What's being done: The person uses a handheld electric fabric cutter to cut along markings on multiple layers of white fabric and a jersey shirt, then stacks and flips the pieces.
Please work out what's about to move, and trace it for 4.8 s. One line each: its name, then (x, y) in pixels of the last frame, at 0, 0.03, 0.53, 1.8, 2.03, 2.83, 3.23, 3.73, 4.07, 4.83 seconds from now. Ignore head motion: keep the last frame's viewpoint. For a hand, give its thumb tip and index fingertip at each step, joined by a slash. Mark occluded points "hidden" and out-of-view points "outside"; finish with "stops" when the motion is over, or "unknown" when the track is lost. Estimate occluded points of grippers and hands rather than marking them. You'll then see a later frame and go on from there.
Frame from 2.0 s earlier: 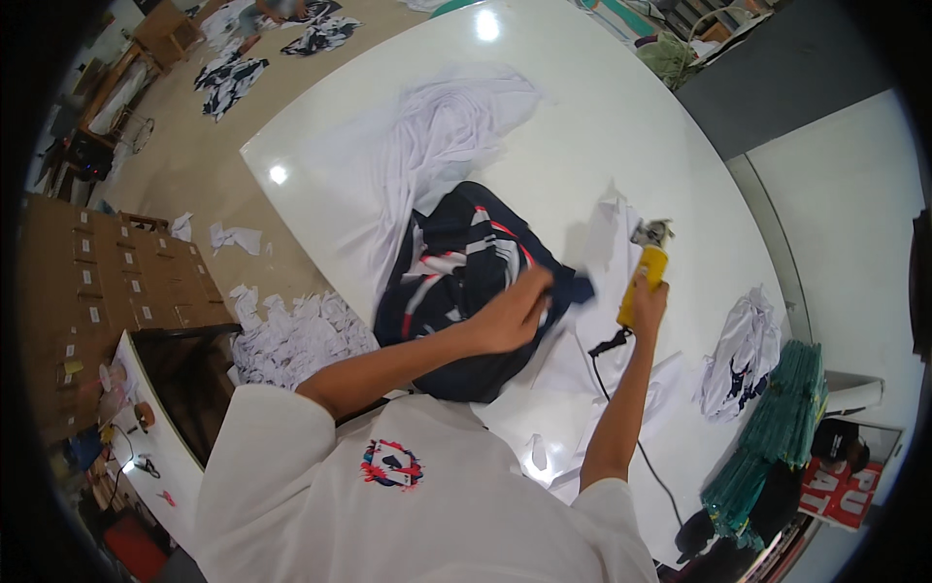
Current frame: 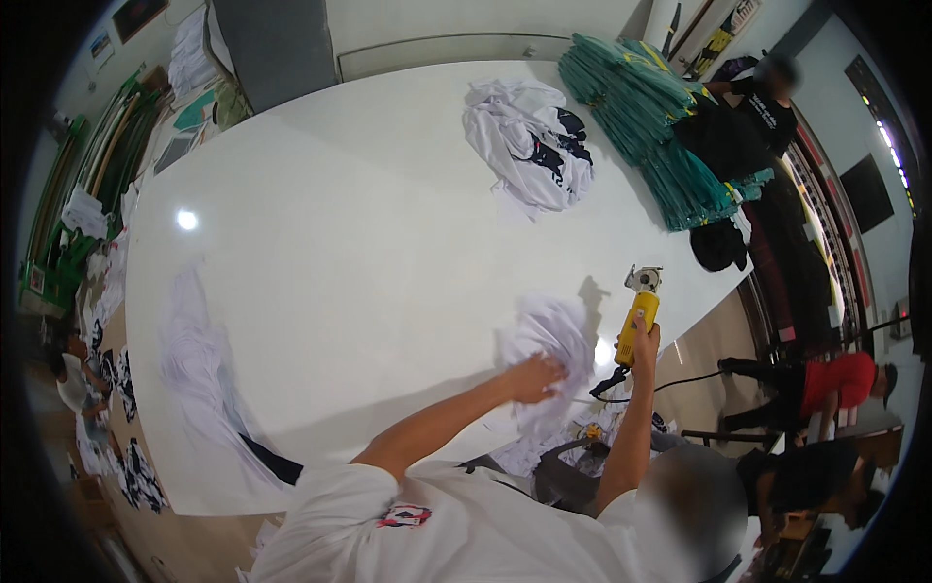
yellow electric fabric cutter: (638, 316) (637, 315) (606, 283) (592, 284) stops
white DK 21 fabric with navy band: (207, 376) (207, 376) (203, 389) (227, 302) (136, 170) (189, 283) (196, 282) (228, 288) (265, 303) (258, 320)
white fabric offcut: (546, 357) (557, 371) (551, 390) stops
left hand: (557, 394)/(563, 373) (551, 395)/(558, 373) (272, 443)/(257, 450) (74, 286)/(76, 279) unknown
right hand: (639, 314)/(638, 323) (636, 311)/(636, 320) (609, 272)/(600, 286) (220, 116)/(214, 110) unknown

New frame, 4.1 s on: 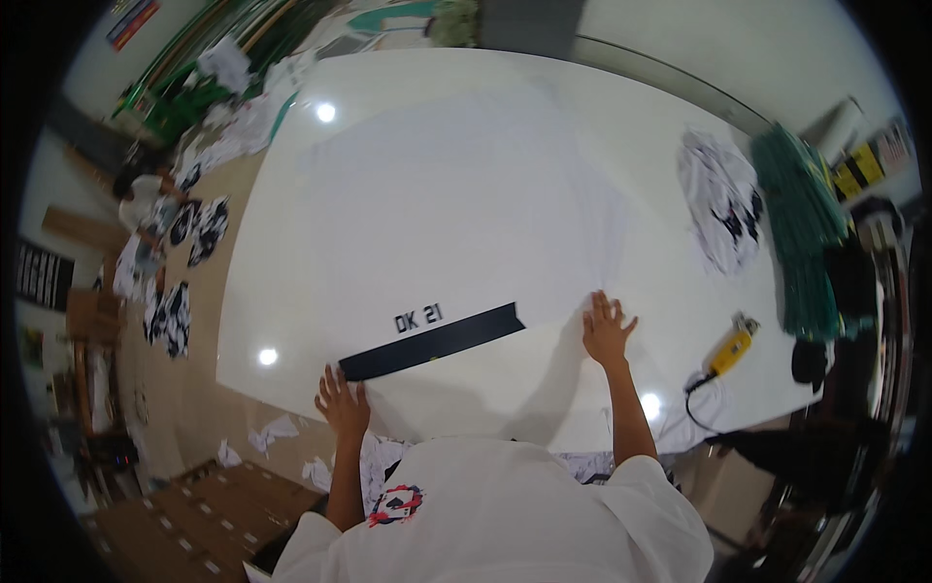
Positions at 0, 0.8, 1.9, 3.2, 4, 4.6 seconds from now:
yellow electric fabric cutter: (732, 347) (727, 347) (567, 368) (534, 331) (550, 286) (544, 268)
white DK 21 fabric with navy band: (451, 226) (429, 234) (431, 260) stops
left hand: (360, 384)/(338, 368) (332, 386)/(308, 386) unknown
right hand: (589, 317)/(600, 297) (722, 342)/(714, 345) (585, 398)/(597, 360) (552, 359)/(566, 328) (578, 310)/(579, 273) (573, 285)/(563, 248)

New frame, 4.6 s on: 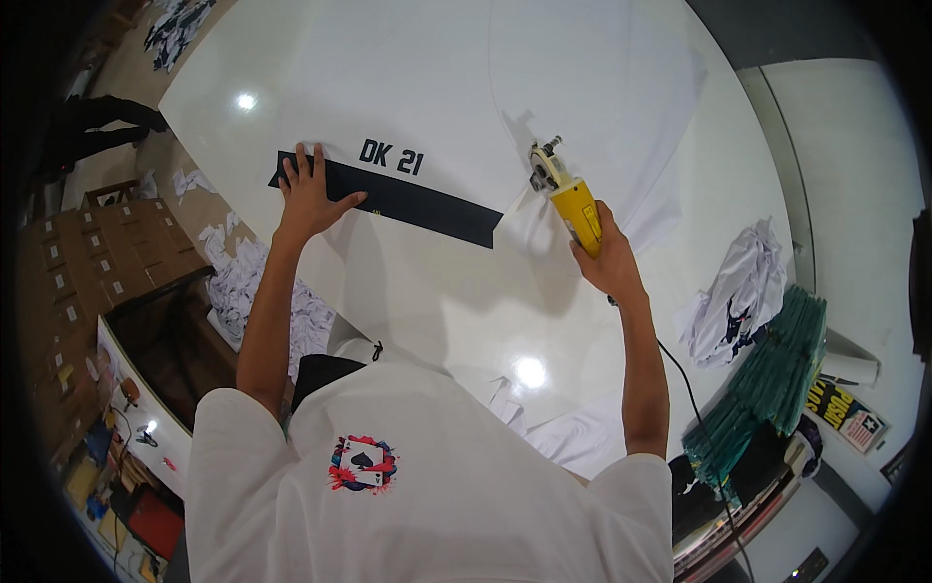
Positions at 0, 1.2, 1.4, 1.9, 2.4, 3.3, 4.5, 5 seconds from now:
yellow electric fabric cutter: (572, 206) (526, 111) (523, 89) (523, 38) outside (663, 303) (494, 236) (487, 219)
white DK 21 fabric with navy band: (451, 99) (451, 99) (451, 99) (451, 99) (451, 99) (403, 70) (377, 93) (377, 93)
long white fabric offcut: hidden hidden hidden hidden (632, 53) (622, 252) (612, 263) (612, 263)
left hand: (362, 198)/(316, 146) (372, 206)/(326, 153) (373, 208)/(327, 155) (374, 210)/(329, 158) (370, 218)/(328, 163) (570, 53)/(569, 16) (272, 148)/(256, 95) unknown
right hand: (578, 244)/(598, 202) (523, 149)/(553, 116) (515, 125)/(548, 100) (509, 67)/(546, 50) outside (650, 302)/(671, 302) (485, 275)/(522, 239) (477, 256)/(512, 219)

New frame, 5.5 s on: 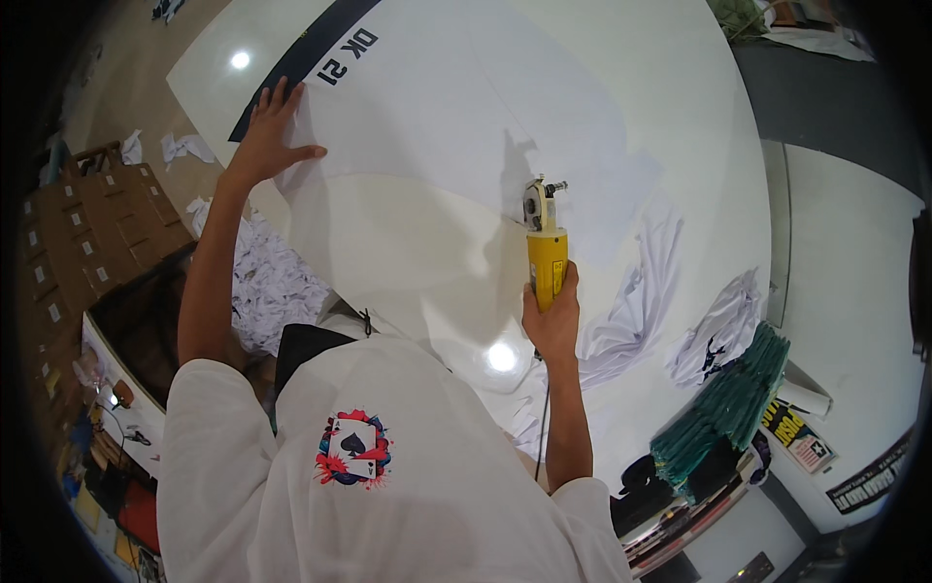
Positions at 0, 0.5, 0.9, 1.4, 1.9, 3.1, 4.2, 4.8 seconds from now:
yellow electric fabric cutter: (546, 255) (547, 231) (560, 200) (646, 162) (535, 333) (493, 294) (484, 206) (490, 163)
white DK 21 fabric with navy band: (430, 99) (430, 99) (430, 99) (418, 89) (407, 150) (393, 168) (378, 149) (374, 146)
left hand: (315, 153)/(299, 84) (320, 157)/(302, 85) (321, 159)/(302, 87) (484, 168)/(459, 97) (404, 283)/(399, 198) (407, 291)/(392, 208) (403, 283)/(400, 217) (403, 287)/(399, 243)
right hand: (531, 289)/(567, 260) (524, 263)/(566, 243) (538, 227)/(579, 214) (620, 162)/(652, 172) (527, 364)/(561, 339) (484, 326)/(517, 295) (464, 242)/(506, 215) (461, 193)/(511, 177)

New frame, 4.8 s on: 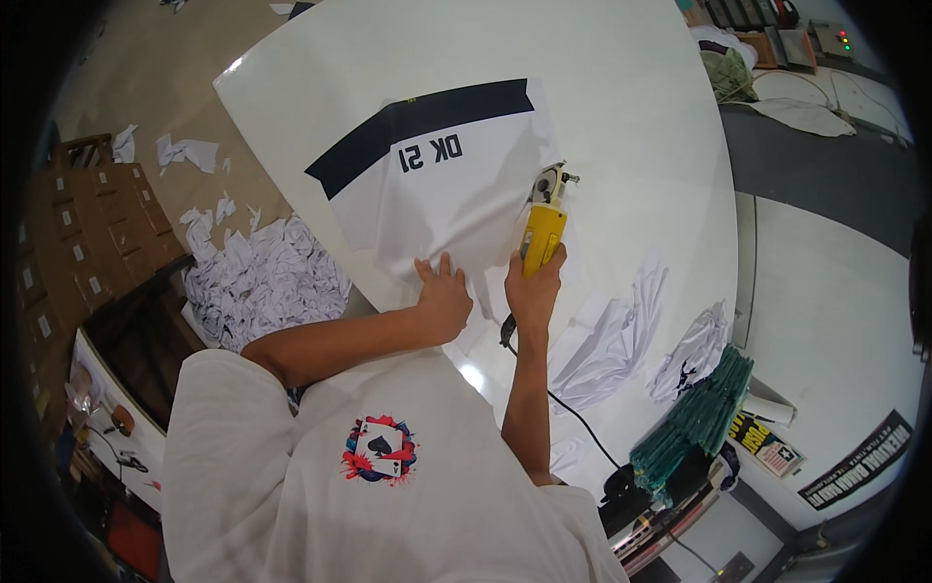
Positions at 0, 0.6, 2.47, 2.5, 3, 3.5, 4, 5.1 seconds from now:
yellow electric fabric cutter: (543, 230) (578, 183) (538, 292) (540, 289) (543, 263) (541, 256) (542, 250) (630, 372)
white DK 21 fabric with navy band: (440, 201) (424, 232) (424, 232) (424, 232) (424, 232) (424, 232) (424, 232) hidden
left hand: (457, 328)/(452, 288) (459, 320)/(454, 293) (422, 289)/(455, 213) (422, 289)/(455, 213) (427, 288)/(458, 213) (448, 257)/(478, 187) unknown
right hand: (521, 254)/(557, 242) (552, 197)/(585, 204) (516, 318)/(548, 298) (516, 315)/(549, 296) (518, 289)/(555, 273) (512, 282)/(551, 273) (515, 276)/(553, 270) (585, 370)/(599, 373)

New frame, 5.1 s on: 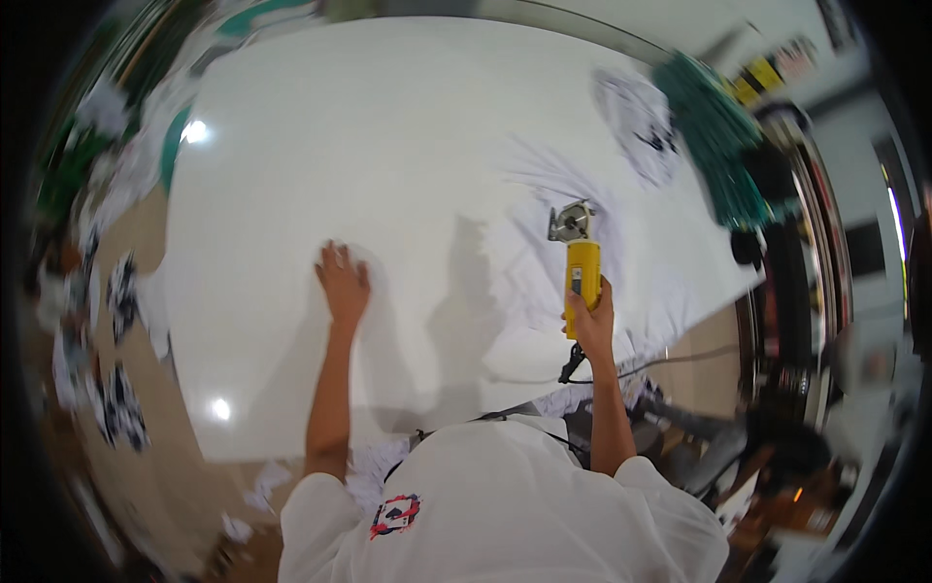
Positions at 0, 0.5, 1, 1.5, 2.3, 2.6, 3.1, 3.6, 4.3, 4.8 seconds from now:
yellow electric fabric cutter: (581, 270) (715, 310) (734, 260) (722, 246) (725, 255) stops
long white fabric offcut: (550, 248) (617, 250) (697, 319) hidden hidden hidden hidden hidden hidden hidden
large white sheet with navy jersey print: (638, 125) (638, 125) (638, 125) (638, 125) (624, 208) (513, 266) (485, 264) (463, 273) (520, 292) (508, 97)
left hand: (359, 267)/(342, 249) (587, 254)/(572, 216) (659, 371)/(668, 356) (512, 371)/(501, 352) (603, 264)/(591, 242) (363, 265)/(333, 241) (308, 234)/(284, 239) (370, 246)/(338, 222) (322, 232)/(301, 211) unknown
right hand: (573, 297)/(592, 278) (684, 315)/(683, 317) (709, 263)/(706, 268) (702, 257)/(704, 264) (692, 260)/(675, 257) (619, 250)/(615, 220) (631, 146)/(633, 144) (581, 247)/(580, 244) (778, 232)/(784, 216) (824, 55)/(831, 53)

